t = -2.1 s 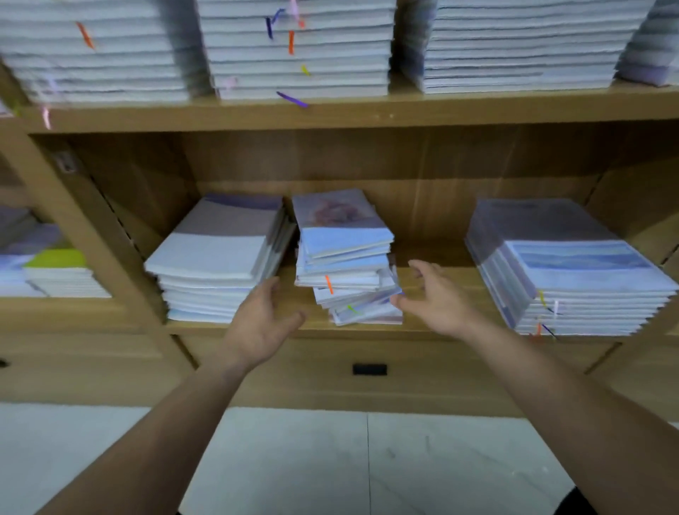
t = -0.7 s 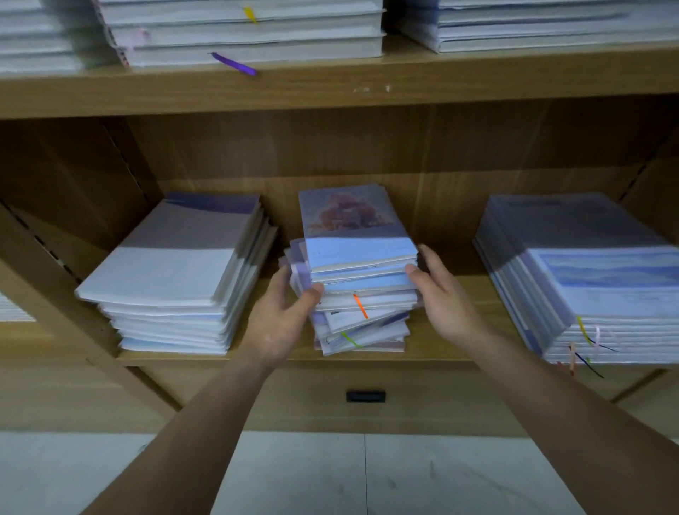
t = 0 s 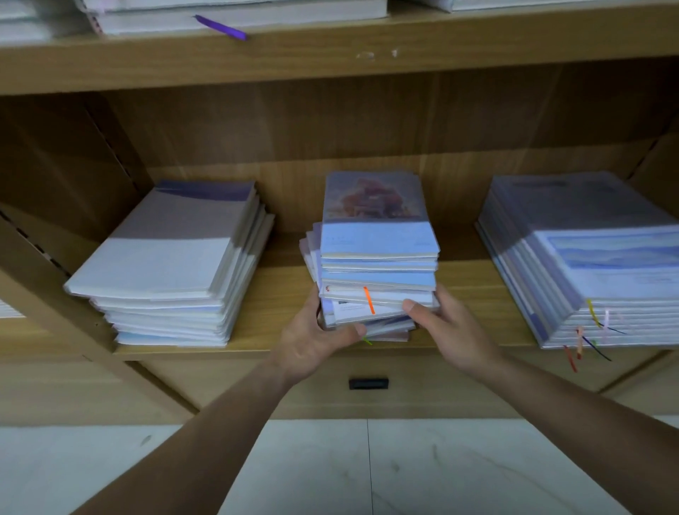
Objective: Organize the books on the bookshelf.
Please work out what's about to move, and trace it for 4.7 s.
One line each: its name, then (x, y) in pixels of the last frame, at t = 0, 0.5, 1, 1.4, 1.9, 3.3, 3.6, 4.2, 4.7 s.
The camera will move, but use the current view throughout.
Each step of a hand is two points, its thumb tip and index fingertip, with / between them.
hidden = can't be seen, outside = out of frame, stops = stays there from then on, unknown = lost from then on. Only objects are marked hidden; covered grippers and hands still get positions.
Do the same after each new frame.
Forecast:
stack of small blue-covered notebooks: (377, 251) (380, 246) (378, 246) (379, 246) (378, 235) (363, 235) (369, 232) stops
left hand: (370, 334)/(343, 289) (370, 291)/(353, 275) (347, 342)/(334, 290) (345, 332)/(322, 288) (353, 309)/(330, 292) (336, 252)/(327, 236) (327, 238)/(337, 232) (336, 229)/(334, 248) (343, 241)/(338, 244)
right hand: (403, 302)/(402, 282) (402, 278)/(404, 262) (399, 329)/(412, 291) (393, 332)/(411, 291) (399, 305)/(415, 284) (409, 236)/(395, 232) (415, 229)/(410, 239) (408, 227)/(411, 235) (395, 245)/(408, 224)

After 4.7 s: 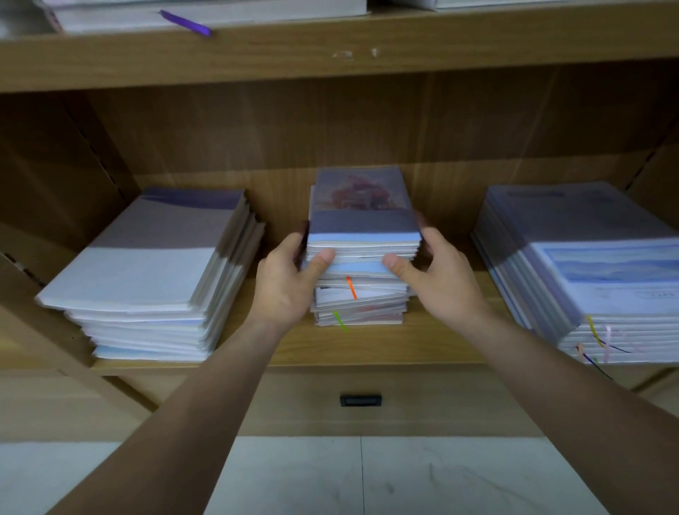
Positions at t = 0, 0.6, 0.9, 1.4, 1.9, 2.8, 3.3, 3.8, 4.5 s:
left hand: (332, 252)/(326, 255) (340, 270)/(324, 250) (341, 268)/(323, 250) (330, 272)/(320, 248) (353, 268)/(329, 249) (343, 271)/(329, 251) (345, 290)/(331, 258) (344, 289)/(334, 261) (335, 273)/(330, 251)
right hand: (386, 257)/(400, 234) (391, 260)/(399, 244) (396, 260)/(401, 247) (397, 270)/(396, 252) (393, 266)/(396, 246) (384, 261)/(396, 244) (392, 285)/(398, 256) (397, 291)/(399, 260) (394, 280)/(398, 251)

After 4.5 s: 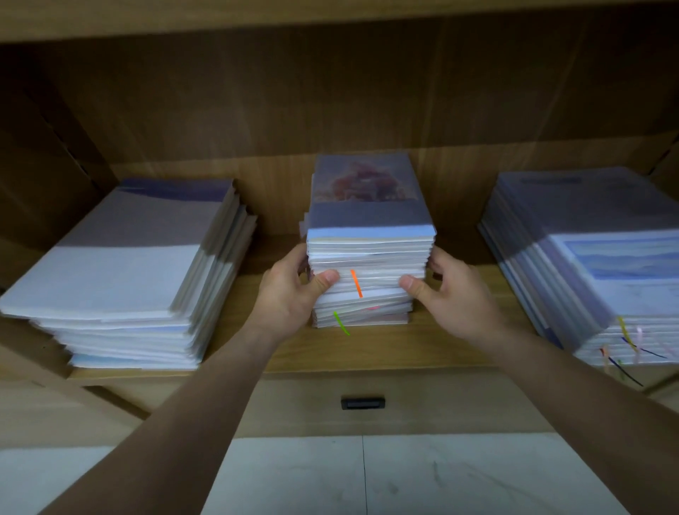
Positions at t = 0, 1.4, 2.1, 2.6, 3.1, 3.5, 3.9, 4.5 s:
left hand: (334, 270)/(328, 246) (328, 299)/(320, 266) (327, 284)/(323, 261) (329, 290)/(317, 267) (320, 300)/(317, 267) (353, 294)/(325, 261) (343, 284)/(328, 269) (340, 298)/(327, 274)
right hand: (399, 278)/(403, 245) (388, 290)/(391, 262) (394, 271)/(393, 253) (390, 285)/(393, 258) (391, 277)/(392, 262) (385, 278)/(392, 248) (390, 291)/(389, 255) (389, 293)/(392, 252)

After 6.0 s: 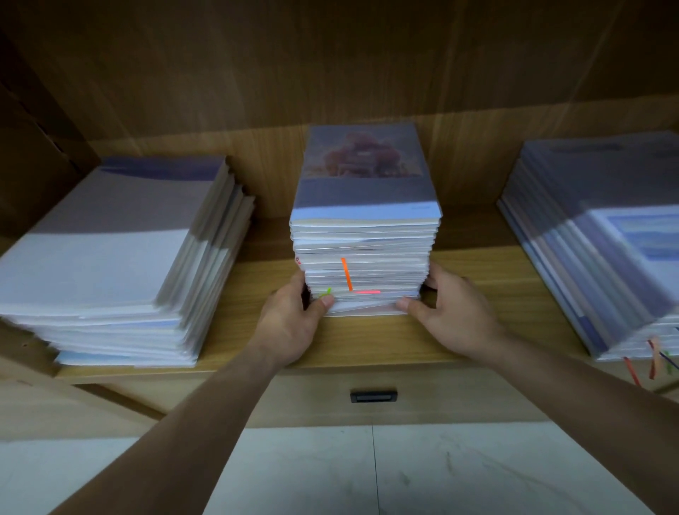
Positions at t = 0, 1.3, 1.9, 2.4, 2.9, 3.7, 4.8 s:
left hand: (331, 292)/(325, 277) (343, 305)/(316, 279) (333, 303)/(314, 279) (340, 298)/(316, 276) (342, 278)/(320, 254) (345, 243)/(323, 226) (359, 228)/(324, 215)
right hand: (399, 298)/(404, 255) (389, 302)/(404, 264) (388, 299)/(406, 261) (386, 300)/(403, 261) (386, 278)/(404, 237) (394, 252)/(416, 219) (392, 214)/(411, 207)

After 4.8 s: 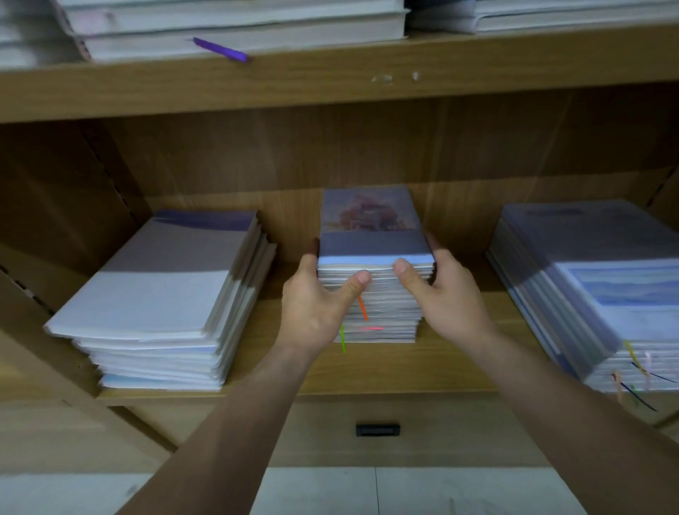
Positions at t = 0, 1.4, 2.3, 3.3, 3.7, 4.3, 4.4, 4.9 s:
stack of large white notebooks with purple band: (167, 298) (167, 298) (167, 298) (168, 301) (175, 298) (182, 292) (182, 291) (174, 295)
left hand: (368, 274)/(340, 262) (349, 264)/(331, 266) (122, 424)/(95, 379) (141, 414)/(115, 360) (145, 441)/(119, 385) (163, 422)/(123, 374) (161, 412)/(126, 369) (158, 410)/(112, 359)
right hand: (394, 263)/(409, 258) (403, 268)/(410, 260) (215, 408)/(252, 310) (165, 333)/(222, 267) (189, 399)/(240, 319) (204, 376)/(246, 328) (205, 378)/(246, 326) (193, 380)/(226, 329)

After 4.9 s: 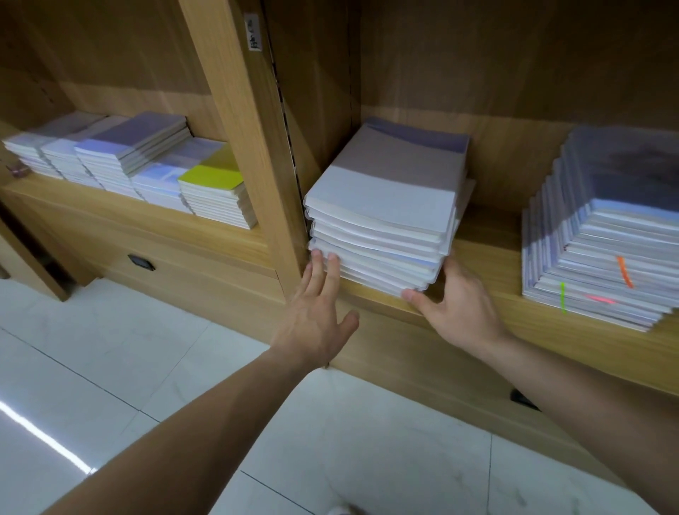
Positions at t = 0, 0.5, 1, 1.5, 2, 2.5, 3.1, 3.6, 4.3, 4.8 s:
left hand: (359, 305)/(331, 248) (353, 299)/(332, 247) (341, 287)/(333, 247) (341, 304)/(328, 246) (355, 323)/(336, 269) (355, 315)/(333, 262) (359, 311)/(337, 257) (353, 304)/(336, 257) (347, 310)/(335, 264) (349, 305)/(329, 255)
right hand: (400, 289)/(425, 253) (399, 292)/(436, 232) (430, 211)/(438, 195) (419, 216)/(417, 197) (391, 278)/(422, 228) (395, 290)/(414, 245) (397, 291)/(426, 241) (393, 281)/(413, 247) (395, 287)/(420, 250) (387, 287)/(412, 256)

